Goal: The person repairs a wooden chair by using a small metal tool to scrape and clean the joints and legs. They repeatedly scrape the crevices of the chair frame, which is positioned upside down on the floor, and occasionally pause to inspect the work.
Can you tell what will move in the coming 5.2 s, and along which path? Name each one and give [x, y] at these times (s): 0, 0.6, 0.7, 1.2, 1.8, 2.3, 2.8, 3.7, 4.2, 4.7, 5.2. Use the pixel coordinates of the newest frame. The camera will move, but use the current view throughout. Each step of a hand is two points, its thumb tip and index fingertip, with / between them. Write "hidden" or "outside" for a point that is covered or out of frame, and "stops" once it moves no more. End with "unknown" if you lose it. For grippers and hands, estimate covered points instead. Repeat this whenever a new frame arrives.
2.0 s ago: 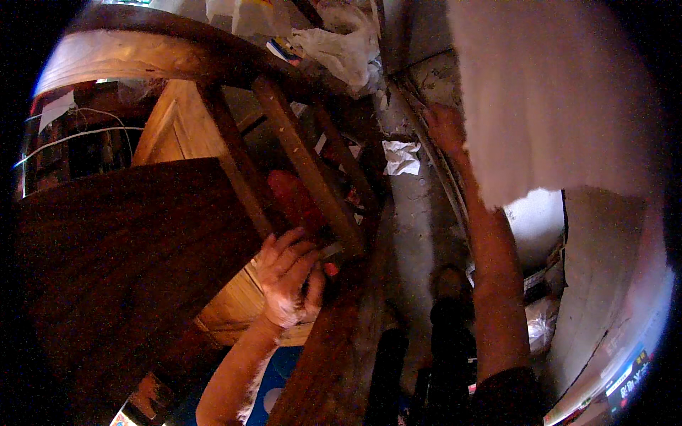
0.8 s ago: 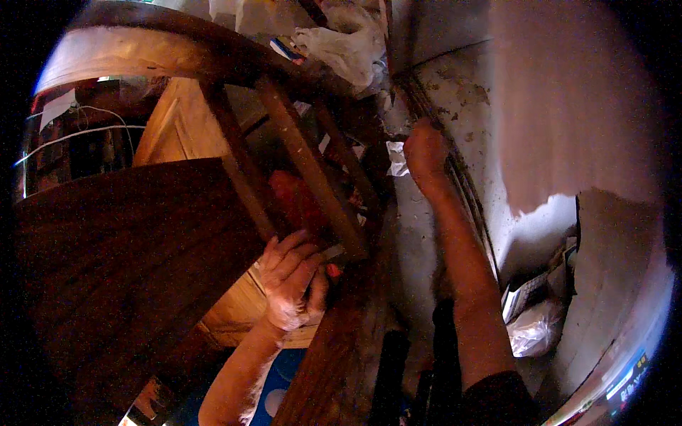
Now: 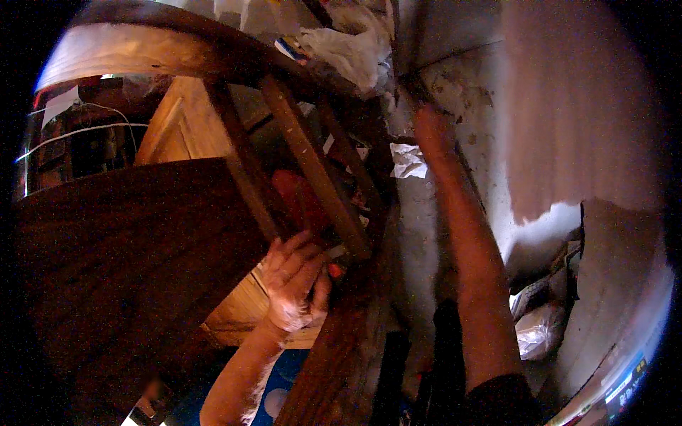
small metal scraping tool: [416, 102] [435, 116] [431, 114] [430, 102] [425, 107] [427, 111] [428, 114] [421, 136] [429, 108] [420, 105] [422, 122]
right hand: [421, 112]/[425, 113] [442, 126]/[445, 128] [440, 126]/[441, 127] [427, 111]/[429, 107] [435, 119]/[438, 120] [432, 119]/[436, 121] [437, 122]/[439, 124] [428, 138]/[433, 138] [437, 113]/[442, 113] [429, 107]/[432, 108] [434, 125]/[436, 128]

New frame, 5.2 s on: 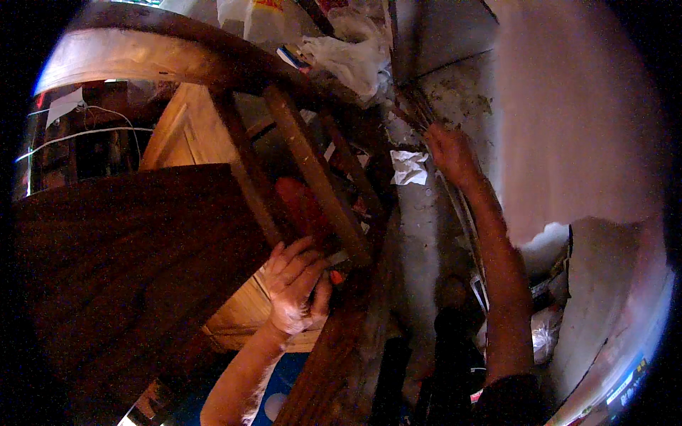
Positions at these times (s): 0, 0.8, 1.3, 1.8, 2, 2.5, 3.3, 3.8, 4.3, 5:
small metal scraping tool: [421, 129] [425, 111] [430, 117] [425, 118] [419, 110] [426, 107] [427, 113] [434, 150] [434, 151] [424, 114]
right hand: [432, 131]/[435, 134] [428, 113]/[431, 111] [440, 120]/[441, 116] [435, 123]/[438, 122] [427, 116]/[431, 118] [435, 110]/[436, 107] [434, 111]/[436, 114] [440, 161]/[443, 161] [435, 156]/[440, 158] [425, 118]/[428, 121]

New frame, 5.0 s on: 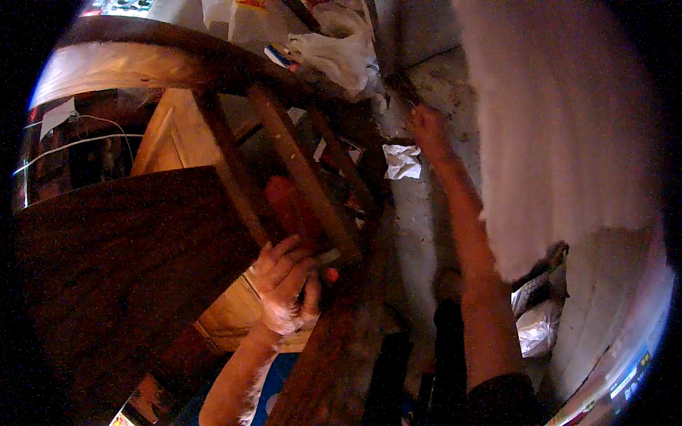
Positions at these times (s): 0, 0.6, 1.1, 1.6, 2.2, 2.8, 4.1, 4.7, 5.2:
small metal scraping tool: [412, 106] [413, 122] [408, 107] [417, 118] [415, 108] [412, 103] [413, 110] [439, 122] [420, 110]
left hand: [311, 276]/[312, 264] [310, 273]/[312, 261] [316, 275]/[317, 263] [318, 273]/[319, 260] [320, 273]/[322, 260] [312, 274]/[314, 260] [318, 274]/[320, 261] [345, 283]/[346, 270] [333, 286]/[335, 274]
right hand: [414, 111]/[417, 114] [420, 132]/[424, 131] [412, 111]/[415, 116] [427, 130]/[429, 130] [417, 113]/[421, 116] [417, 113]/[420, 112] [422, 120]/[425, 121] [441, 125]/[446, 128] [426, 118]/[429, 120]

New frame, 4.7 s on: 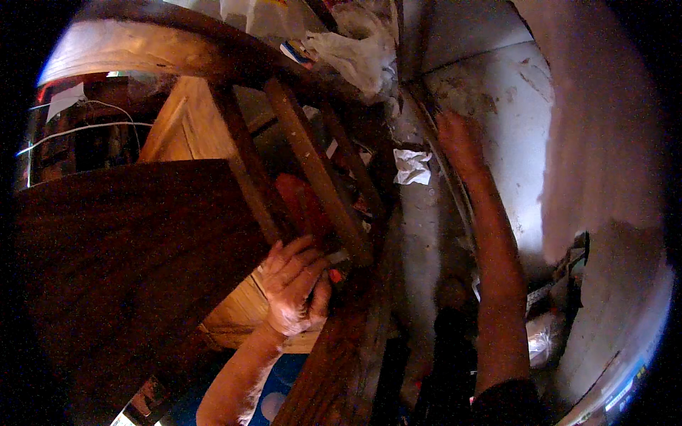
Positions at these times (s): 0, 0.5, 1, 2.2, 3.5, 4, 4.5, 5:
small metal scraping tool: [435, 113] [415, 101] [409, 89] [400, 95] [467, 191] [447, 146] [451, 128] [458, 147]
left hand: [322, 276]/[324, 261] [309, 278]/[311, 265] [284, 270]/[285, 254] [291, 269]/[293, 255] [340, 276]/[343, 264] [359, 277]/[361, 266] [369, 279]/[373, 269] [362, 290]/[366, 281]
right hand: [437, 116]/[443, 120] [421, 108]/[425, 111] [412, 94]/[417, 99] [408, 102]/[413, 107] [467, 188]/[468, 191] [446, 150]/[450, 150] [450, 131]/[453, 134] [462, 152]/[466, 157]

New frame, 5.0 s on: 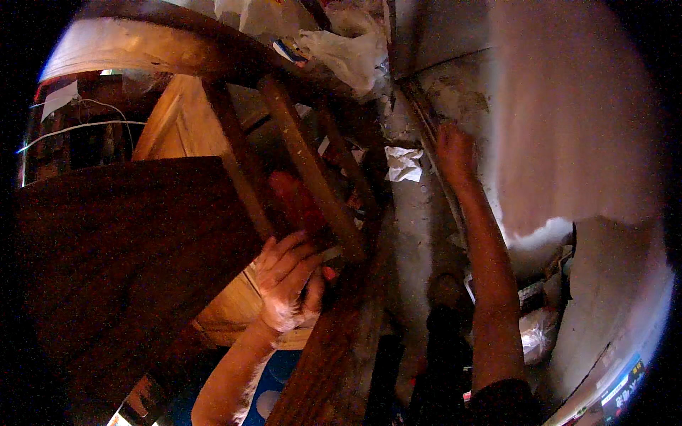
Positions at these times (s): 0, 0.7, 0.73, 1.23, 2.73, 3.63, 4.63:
small metal scraping tool: [435, 122] [431, 104] [434, 108] [448, 154] [399, 82] [391, 63] [394, 70]
left hand: [314, 270]/[318, 259] [325, 267]/[327, 255] [326, 266]/[328, 254] [335, 271]/[339, 260] [257, 238]/[256, 222] [231, 215]/[234, 200] [217, 203]/[218, 187]
right hand: [440, 128]/[445, 134] [434, 110]/[439, 112] [434, 109]/[440, 111] [452, 156]/[455, 159] [405, 91]/[409, 96] [390, 70]/[398, 73] [399, 72]/[405, 78]

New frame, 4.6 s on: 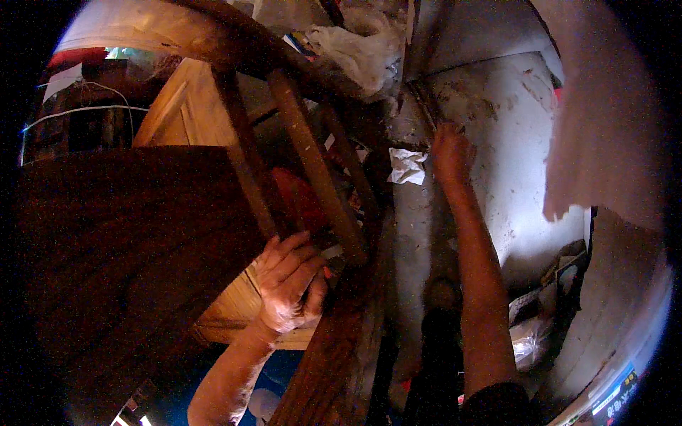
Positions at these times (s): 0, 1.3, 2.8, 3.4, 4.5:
left hand: [318, 272]/[319, 260] [311, 266]/[315, 254] [319, 274]/[321, 267] [303, 271]/[305, 260] [296, 304]/[280, 287]
right hand: [441, 129]/[445, 134] [424, 126]/[429, 133] [404, 162]/[407, 160] [396, 156]/[397, 147] [363, 112]/[366, 104]

